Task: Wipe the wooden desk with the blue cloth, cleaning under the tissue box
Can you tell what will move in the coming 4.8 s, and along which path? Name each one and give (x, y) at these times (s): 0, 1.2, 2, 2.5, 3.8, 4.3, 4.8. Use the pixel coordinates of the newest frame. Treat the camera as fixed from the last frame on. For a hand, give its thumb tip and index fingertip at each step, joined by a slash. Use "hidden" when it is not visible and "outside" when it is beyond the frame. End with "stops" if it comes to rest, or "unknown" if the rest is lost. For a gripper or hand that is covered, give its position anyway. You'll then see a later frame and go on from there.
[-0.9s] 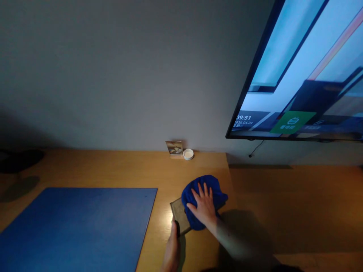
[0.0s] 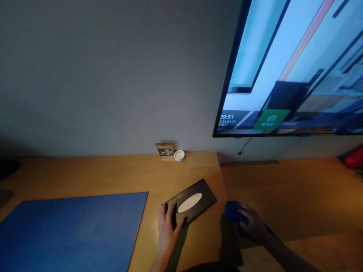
blue cloth: (239, 218) (203, 245) (203, 245) (203, 245) (198, 162) (199, 180) (201, 204)
dark tissue box: (191, 202) (191, 198) (188, 201) (187, 198) (183, 195) (199, 160) (200, 154)
left hand: (181, 217)/(171, 205) (182, 199)/(187, 198) (181, 197)/(178, 202) (183, 211)/(184, 204) unknown
right hand: (235, 227)/(230, 217) (184, 217)/(183, 204) (193, 203)/(192, 194) (186, 202)/(186, 202) (192, 163)/(190, 157) unknown

